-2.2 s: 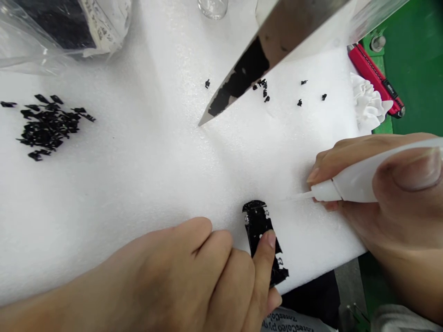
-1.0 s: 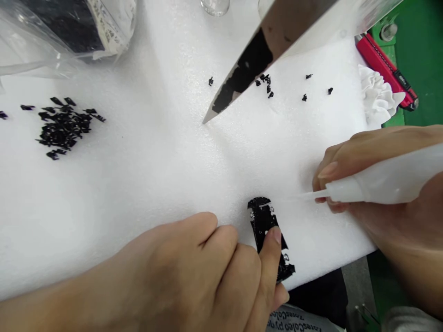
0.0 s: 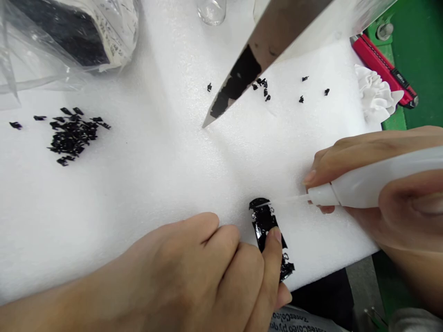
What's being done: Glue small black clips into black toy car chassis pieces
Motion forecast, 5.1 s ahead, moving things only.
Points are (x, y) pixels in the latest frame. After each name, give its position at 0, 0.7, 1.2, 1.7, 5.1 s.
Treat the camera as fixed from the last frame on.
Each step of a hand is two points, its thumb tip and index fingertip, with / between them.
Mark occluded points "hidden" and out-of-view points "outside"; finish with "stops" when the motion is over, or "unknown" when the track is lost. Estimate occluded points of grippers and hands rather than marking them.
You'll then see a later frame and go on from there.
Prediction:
white glue squeeze bottle: (368, 184) (368, 184) (374, 94) (378, 40) (372, 38)
black toy car chassis: (271, 239) (271, 239) (262, 237) (259, 226) hidden
left hand: (262, 275)/(282, 236) (265, 278)/(281, 238) (254, 272)/(280, 248) (261, 257)/(274, 239) unknown
right hand: (346, 206)/(328, 191) (350, 184)/(315, 196) unknown

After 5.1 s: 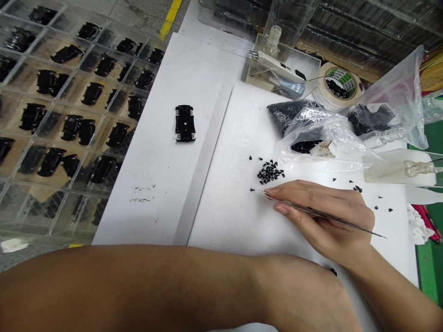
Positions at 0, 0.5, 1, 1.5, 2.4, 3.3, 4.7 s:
metal tweezers: (322, 215) (330, 213) (361, 270) outside (397, 323) (394, 331) (388, 331)
black toy car chassis: hidden (332, 272) (334, 273) (332, 273) (330, 272) (321, 270) (322, 270)
small black clip: (252, 190) (257, 190) (301, 226) (338, 256) hidden hidden hidden

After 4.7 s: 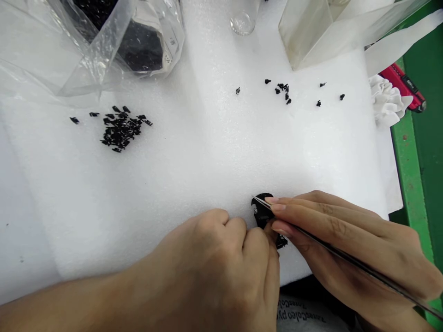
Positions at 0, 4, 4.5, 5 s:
metal tweezers: (346, 256) (425, 125) (424, 118) (430, 118)
black toy car chassis: (269, 222) (262, 213) stops
left hand: (248, 264)/(257, 277) (260, 229)/(267, 224) (290, 252)/(285, 227) (258, 226)/(268, 222)
right hand: (280, 222)/(271, 211) (338, 121)/(348, 100) (338, 115)/(351, 93) (339, 119)/(348, 98)

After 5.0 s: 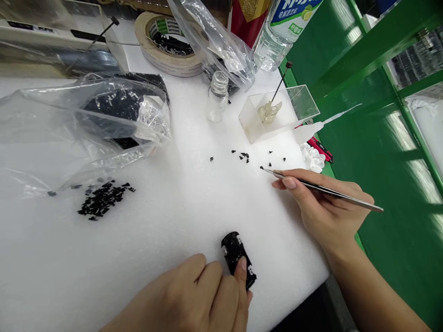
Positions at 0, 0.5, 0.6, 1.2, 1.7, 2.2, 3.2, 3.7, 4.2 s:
metal tweezers: (325, 190) (318, 198) (318, 199) (318, 199) (319, 200) (317, 200) (306, 287) (298, 291) (300, 278)
small black clip: (262, 168) (254, 183) (254, 185) (252, 185) (253, 185) (252, 185) (235, 238) (233, 239) hidden
left hand: (235, 274)/(244, 270) (237, 280)/(246, 271) (237, 280)/(247, 271) (238, 280)/(247, 270) (241, 283)/(249, 271) (239, 283)/(248, 272) (244, 293)/(240, 291) (243, 298)/(238, 300) (245, 298)/(239, 299)
right hand: (283, 182)/(285, 172) (277, 193)/(278, 183) (275, 197)/(275, 186) (275, 197)/(276, 185) (275, 197)/(276, 184) (274, 197)/(274, 186) (269, 258)/(254, 245) (258, 261)/(243, 249) (263, 259)/(255, 240)

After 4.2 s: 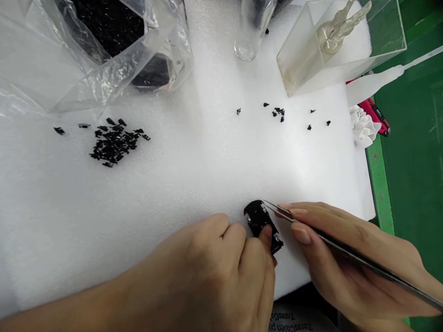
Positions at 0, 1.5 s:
metal tweezers: (353, 255) (374, 219)
black toy car chassis: (263, 228) (274, 237)
left hand: (262, 262)/(257, 263) (274, 259)/(276, 239)
right hand: (290, 229)/(293, 206) (336, 202)/(322, 194)

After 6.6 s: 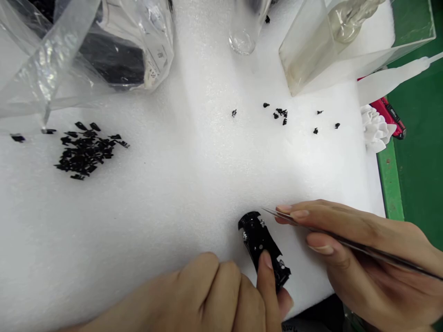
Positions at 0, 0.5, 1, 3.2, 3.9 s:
metal tweezers: (356, 245) (360, 237) (240, 161) (309, 124) (309, 124)
black toy car chassis: (264, 250) (258, 247) (251, 245) (268, 251) (266, 247)
thin needle applicator with black tip: hidden hidden hidden (356, 254) (339, 252)
right hand: (297, 234)/(289, 217) (308, 231)/(311, 211) (186, 184)/(204, 184) (334, 251)/(347, 254) (326, 257)/(355, 250)

